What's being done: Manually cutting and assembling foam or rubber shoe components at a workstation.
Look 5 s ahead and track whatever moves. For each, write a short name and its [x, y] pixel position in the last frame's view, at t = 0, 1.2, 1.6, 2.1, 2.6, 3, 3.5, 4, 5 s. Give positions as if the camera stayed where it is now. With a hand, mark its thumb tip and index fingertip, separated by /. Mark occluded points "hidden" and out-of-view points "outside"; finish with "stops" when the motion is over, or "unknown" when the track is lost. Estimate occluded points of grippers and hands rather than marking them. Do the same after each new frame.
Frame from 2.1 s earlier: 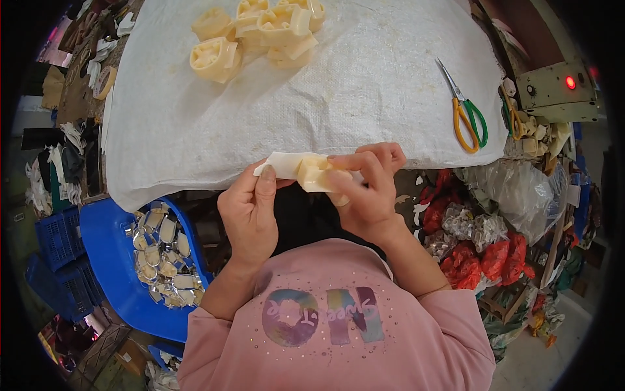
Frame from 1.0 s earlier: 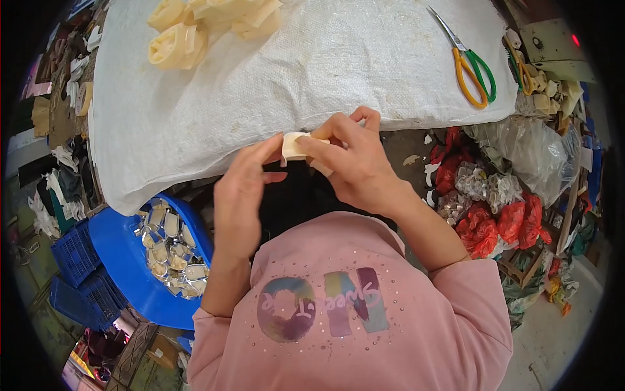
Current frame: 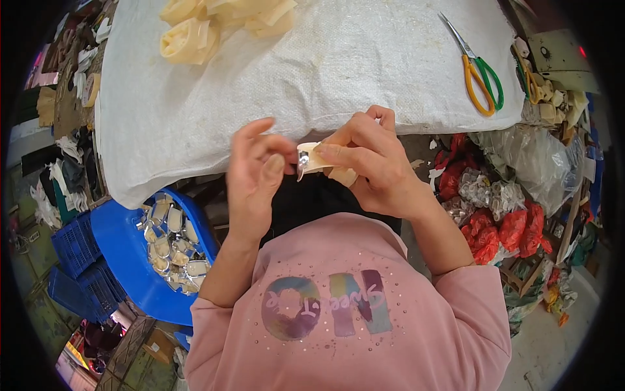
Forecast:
cream plastic shoe heel with silver wrap: [312, 158] [311, 167] [302, 143] [327, 168] [332, 163] [326, 158] [330, 167] [336, 164] [341, 166]
left hand: [286, 160]/[292, 133] [322, 187]/[307, 174] [290, 168]/[287, 172] [315, 188]/[315, 193] [325, 187]/[325, 188] [319, 179]/[316, 181] [323, 189]/[321, 194] [328, 173]/[318, 166] [335, 162]/[324, 155]
right hand: [339, 166]/[317, 156] [338, 176]/[315, 170] [325, 199]/[308, 164] [380, 152]/[358, 135] [363, 164]/[340, 146] [355, 152]/[341, 136] [340, 180]/[321, 118] [348, 167]/[341, 143] [381, 127]/[358, 96]

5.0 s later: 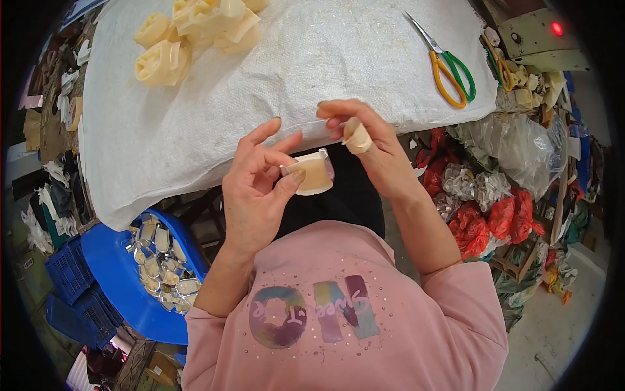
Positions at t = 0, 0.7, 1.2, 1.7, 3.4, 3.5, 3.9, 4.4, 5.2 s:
cream plastic shoe heel with silver wrap: [311, 173] [305, 178] [296, 183] [304, 187] [278, 165] [277, 164] [304, 153] [304, 177] [300, 161]
left hand: [304, 169]/[293, 164] [283, 168]/[301, 125] [271, 156]/[292, 128] [251, 163]/[291, 119] [218, 149]/[270, 120] [216, 148]/[268, 118] [322, 183]/[276, 124] [306, 189]/[302, 143] [309, 164]/[289, 129]
right hand: [345, 130]/[323, 103] [305, 202]/[301, 138] [297, 205]/[295, 141] [313, 144]/[296, 143] [323, 148]/[300, 118] [323, 147]/[309, 110] [312, 157]/[306, 129] [310, 151]/[313, 152] [322, 138]/[300, 127]

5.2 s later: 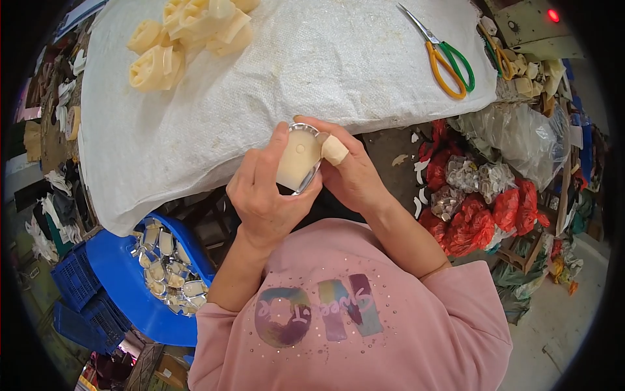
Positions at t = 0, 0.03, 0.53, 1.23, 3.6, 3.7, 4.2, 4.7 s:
cream plastic shoe heel with silver wrap: [298, 159] [299, 159] [294, 156] [260, 150] [290, 119] [291, 119] [286, 116] [283, 115]
scissors with green and yellow handles: [439, 50] [439, 50] [439, 50] [439, 50] [371, 158] [371, 161] [392, 163] [389, 145]
left hand: [307, 162]/[285, 127] [305, 161]/[284, 126] [306, 161]/[290, 130] [246, 168]/[255, 116] [284, 141]/[282, 97] [286, 140]/[283, 99] [280, 137]/[277, 93] [280, 134]/[277, 92]
right hand: [319, 135]/[297, 125] [319, 137]/[297, 126] [304, 151]/[295, 119] [331, 139]/[321, 109] [347, 189]/[337, 176] [346, 191]/[338, 177] [375, 191]/[376, 153] [389, 165]/[385, 141]

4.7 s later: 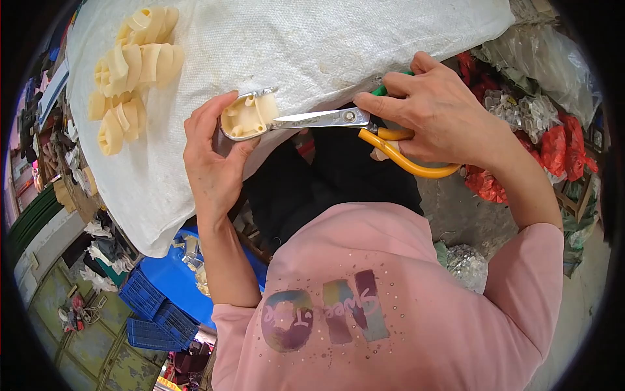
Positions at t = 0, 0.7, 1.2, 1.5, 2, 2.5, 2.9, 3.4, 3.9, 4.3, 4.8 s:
scissors with green and yellow handles: [371, 121] [371, 115] [374, 115] [370, 114] [369, 107] [382, 86] [410, 50] [322, 48] [314, 33] [275, 14] outside
left hand: [253, 137]/[231, 96] [255, 137]/[233, 95] [254, 137]/[233, 95] [253, 137]/[233, 95] [254, 137]/[233, 96] [253, 136]/[232, 96] [261, 135]/[233, 103] stops
right hand: [390, 136]/[377, 108] [391, 127]/[376, 100] [389, 130]/[375, 99] [385, 126]/[373, 98] [385, 117]/[371, 92] [406, 102]/[381, 67] [456, 82]/[378, 19] [324, 86]/[309, 25] [309, 67]/[286, 21] [276, 39]/outside [269, 37]/outside

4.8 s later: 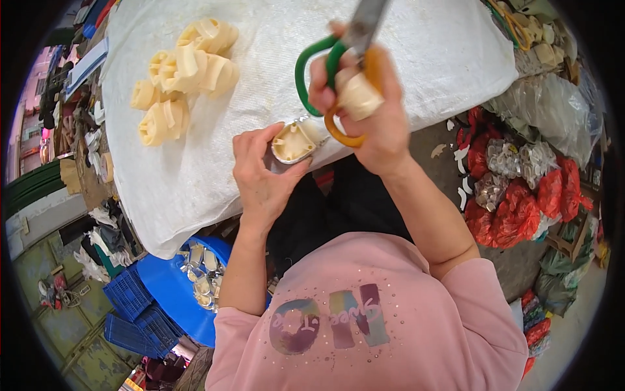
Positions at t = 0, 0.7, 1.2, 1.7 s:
cream plastic shoe heel with silver wrap: [294, 143] [300, 138] [304, 136] [220, 223]
scissors with green and yellow handles: [351, 57] [353, 103] [370, 80] [381, 78]
left hand: [299, 160]/[279, 126] [304, 156]/[284, 125] [305, 153]/[284, 122] [235, 249]/[205, 201]
right hand: [335, 84]/[327, 40] [351, 132]/[338, 79] [359, 98]/[350, 56] [369, 90]/[369, 46]

